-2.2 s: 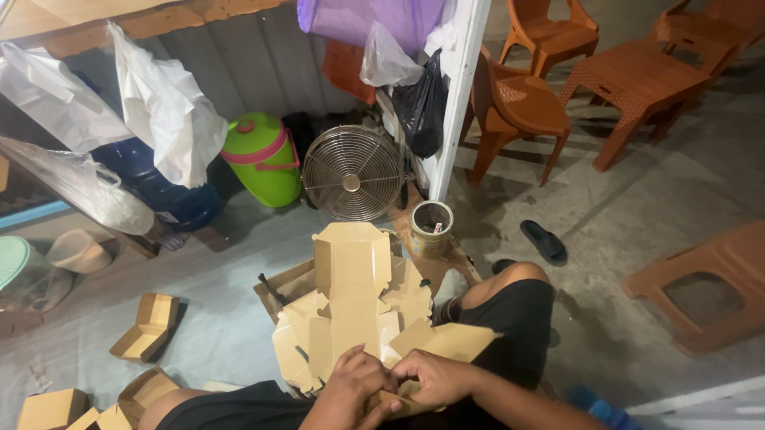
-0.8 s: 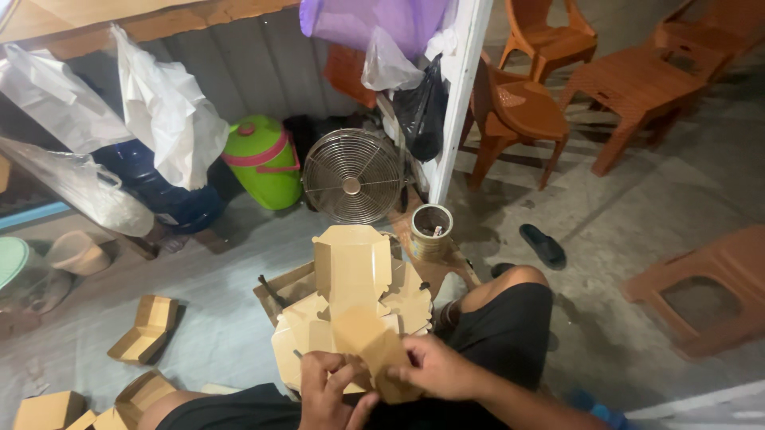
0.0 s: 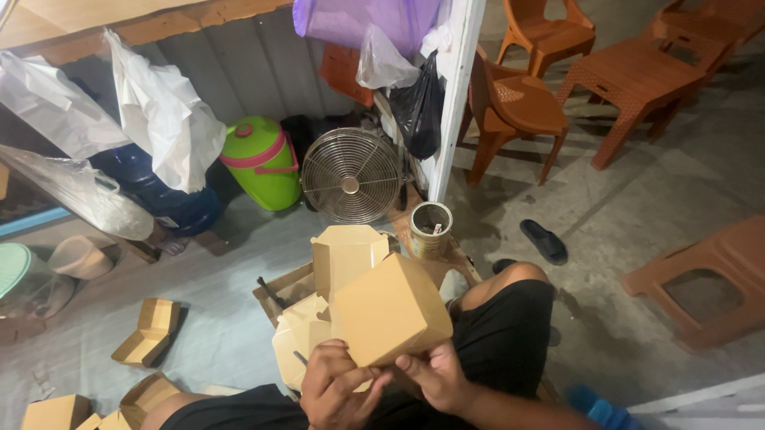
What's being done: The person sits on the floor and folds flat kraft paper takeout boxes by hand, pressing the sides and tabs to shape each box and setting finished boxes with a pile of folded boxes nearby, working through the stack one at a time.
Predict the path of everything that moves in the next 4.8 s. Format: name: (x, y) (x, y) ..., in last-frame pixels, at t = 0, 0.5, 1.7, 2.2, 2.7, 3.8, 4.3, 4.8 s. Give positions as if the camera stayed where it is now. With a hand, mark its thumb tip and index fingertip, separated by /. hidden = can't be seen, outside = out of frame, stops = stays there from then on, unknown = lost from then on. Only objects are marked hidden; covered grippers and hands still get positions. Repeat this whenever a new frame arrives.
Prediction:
kraft paper takeout box: (390, 318) (394, 316) (383, 325) (353, 320) (430, 280) (431, 306) (424, 300) (408, 309)
left hand: (393, 375)/(371, 369) (379, 358)/(365, 359) (382, 373)/(335, 297) (344, 365)/(308, 286) (396, 371)/(387, 352) (375, 343)/(364, 345) (374, 352)/(367, 349) (374, 356)/(366, 328)
right hand: (403, 362)/(394, 347) (402, 357)/(391, 340) (399, 363)/(385, 345) (389, 408)/(379, 375) (416, 327)/(408, 313) (398, 343)/(385, 331) (395, 345)/(384, 331) (391, 354)/(376, 334)

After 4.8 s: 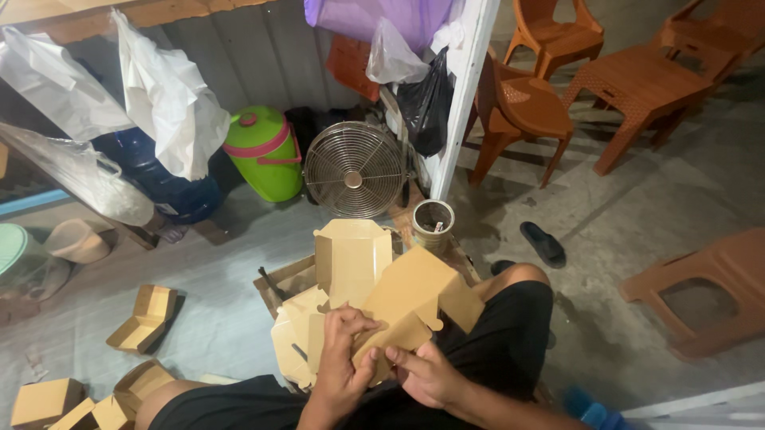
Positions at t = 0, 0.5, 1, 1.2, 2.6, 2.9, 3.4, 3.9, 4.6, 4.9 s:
kraft paper takeout box: (412, 305) (394, 334) (379, 344) (383, 344) (399, 346) (401, 344) (410, 343) (412, 350) (410, 330) (398, 330)
left hand: (378, 349)/(371, 321) (353, 390)/(354, 339) (378, 359)/(359, 332) (381, 371)/(368, 354) (377, 392)/(385, 372) (381, 385)/(385, 370) (387, 378)/(391, 365) (401, 381)/(399, 324) (421, 374)/(378, 297) (379, 374)/(380, 308)
right hand: (394, 349)/(379, 328) (385, 354)/(366, 339) (400, 379)/(391, 367) (398, 380)/(390, 373) (395, 365)/(382, 352) (398, 362)/(385, 349) (402, 358)/(387, 344) (402, 372)/(389, 362) (411, 307)/(391, 309) (384, 336)/(395, 299)

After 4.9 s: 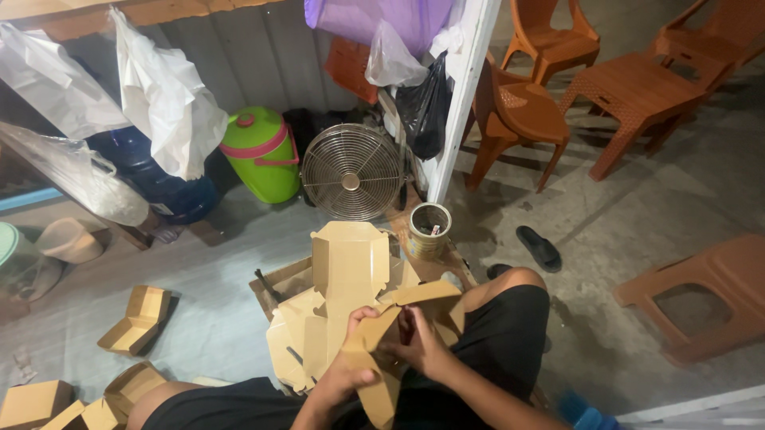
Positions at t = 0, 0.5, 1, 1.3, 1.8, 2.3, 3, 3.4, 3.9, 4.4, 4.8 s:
kraft paper takeout box: (394, 334) (396, 333) (387, 312) (399, 327) (400, 381) (409, 374) (398, 373) (396, 379) (405, 386) (420, 366) (415, 363)
left hand: (376, 380)/(376, 312) (381, 359)/(357, 303) (347, 337)/(319, 298) (357, 347)/(340, 302) (378, 379)/(380, 351) (377, 380)/(379, 352) (381, 379)/(370, 346) (384, 396)/(368, 362) (386, 390)/(370, 376) (386, 388)/(378, 382) (392, 390)/(385, 377)
right hand: (381, 340)/(391, 303) (395, 320)/(401, 289) (383, 395)/(377, 336) (389, 370)/(386, 361) (387, 370)/(392, 375) (388, 376)/(393, 377) (393, 375)/(398, 378) (391, 381)/(391, 382) (398, 372)/(392, 382) (385, 389)/(386, 385) (391, 389)/(390, 385)

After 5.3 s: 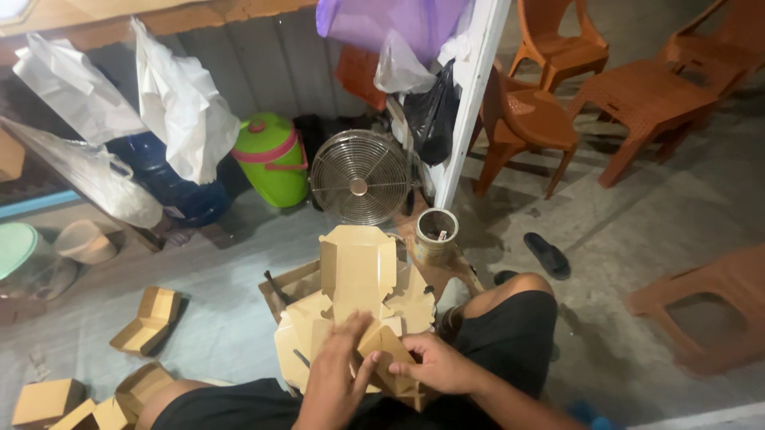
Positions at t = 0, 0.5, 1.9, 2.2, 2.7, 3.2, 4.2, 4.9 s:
kraft paper takeout box: (387, 356) (393, 311) (397, 318) (395, 319) (392, 341) (353, 333) (344, 349) (345, 349)
left hand: (377, 355)/(364, 320) (398, 381)/(398, 353) (386, 365)/(379, 363) (386, 364)/(375, 362) (386, 381)/(357, 307) (340, 361)/(336, 310) (301, 319)/(346, 323) (315, 317)/(346, 317)
right hand: (393, 373)/(391, 370) (418, 320)/(408, 304) (400, 358)/(391, 351) (400, 361)/(388, 355) (400, 373)/(388, 353) (429, 349)/(420, 335) (381, 392)/(388, 378) (383, 405)/(395, 388)

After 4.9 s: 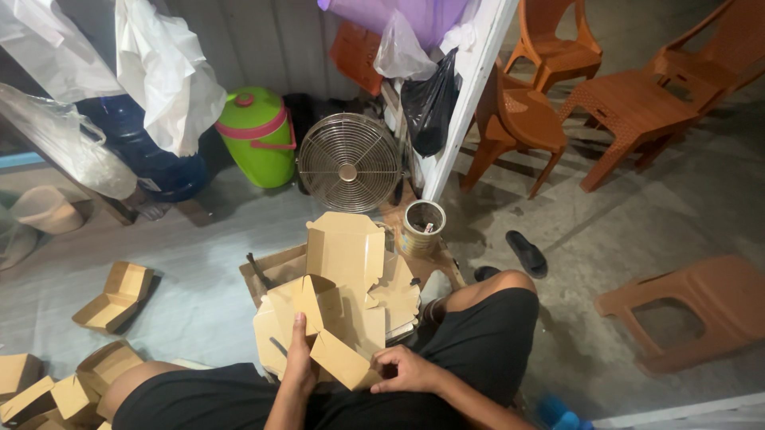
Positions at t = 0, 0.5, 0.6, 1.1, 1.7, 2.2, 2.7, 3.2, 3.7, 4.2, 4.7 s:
kraft paper takeout box: (329, 337) (330, 334) (330, 334) (331, 333) (329, 328) (329, 327) (334, 323) stops
left hand: (300, 304)/(330, 305) (299, 302)/(329, 304) (298, 302)/(332, 307) (298, 303)/(330, 309) (290, 305)/(330, 308) (289, 305)/(322, 304) (300, 302)/(324, 303) (300, 302)/(315, 301) (290, 308)/(304, 300) (296, 307)/(308, 297) (293, 308)/(308, 295)
right hand: (363, 394)/(376, 378) (370, 382)/(371, 371) (371, 379)/(377, 367) (380, 368)/(380, 359) (373, 363)/(385, 343) (382, 351)/(386, 346) (390, 331)/(387, 325) (389, 324)/(389, 322) (393, 319)/(392, 313) (384, 317)/(384, 320) (498, 272)/(495, 263)

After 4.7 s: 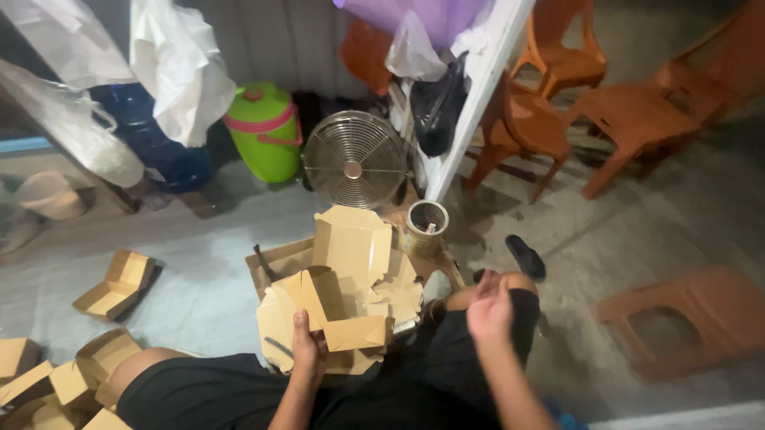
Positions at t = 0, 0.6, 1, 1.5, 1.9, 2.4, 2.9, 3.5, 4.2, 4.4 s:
kraft paper takeout box: (337, 317) (376, 332) (380, 346) (382, 342) (381, 338) (383, 347) (381, 351) (383, 341) (76, 307) (75, 327)
left hand: (298, 299)/(312, 288) (383, 368)/(359, 321) (380, 379)/(370, 335) (381, 375)/(368, 334) (379, 371)/(366, 328) (382, 378)/(367, 331) (381, 380)/(365, 331) (384, 373)/(368, 320) (273, 301)/(250, 276) (345, 338)/(340, 292)
right hand: (501, 271)/(499, 262) (399, 328)/(390, 331) (408, 343)/(394, 334) (413, 339)/(411, 340) (413, 324)/(406, 329) (409, 345)/(393, 335) (403, 354)/(380, 340) (403, 331)/(389, 326) (630, 290)/(601, 297) (569, 265)/(630, 263)

